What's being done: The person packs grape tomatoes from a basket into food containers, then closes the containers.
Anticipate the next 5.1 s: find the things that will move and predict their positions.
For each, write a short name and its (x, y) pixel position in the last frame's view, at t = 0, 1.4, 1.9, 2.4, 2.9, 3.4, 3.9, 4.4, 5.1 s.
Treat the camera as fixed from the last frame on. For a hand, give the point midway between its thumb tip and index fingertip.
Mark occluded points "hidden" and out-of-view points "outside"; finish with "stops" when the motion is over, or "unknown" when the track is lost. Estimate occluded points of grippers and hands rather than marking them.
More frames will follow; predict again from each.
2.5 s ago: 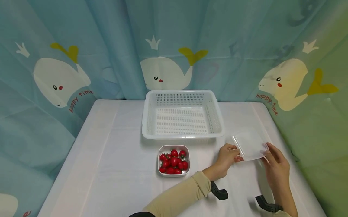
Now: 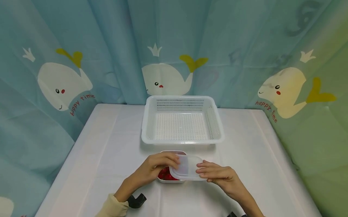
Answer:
translucent plastic lid: (188, 168) (173, 166) (172, 166) (172, 165) (173, 165) (173, 165) (175, 165) stops
left hand: (173, 167) (159, 168) (159, 165) (159, 155) (160, 155) (160, 154) (162, 156) (164, 156) (170, 157)
right hand: (204, 180) (183, 184) (182, 185) (182, 178) (184, 159) (182, 159) (185, 157) stops

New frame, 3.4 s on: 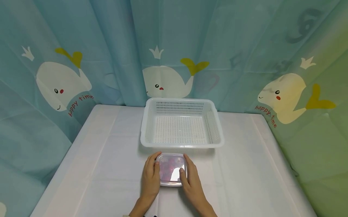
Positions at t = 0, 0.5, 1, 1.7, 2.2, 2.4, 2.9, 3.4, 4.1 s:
left hand: (159, 157) (161, 159) (163, 159) (169, 160) (174, 171) (172, 172) (172, 174) (163, 167) (163, 165)
right hand: (182, 162) (184, 161) (185, 161) (187, 161) (180, 165) (179, 169) (177, 172) (183, 169) (186, 165)

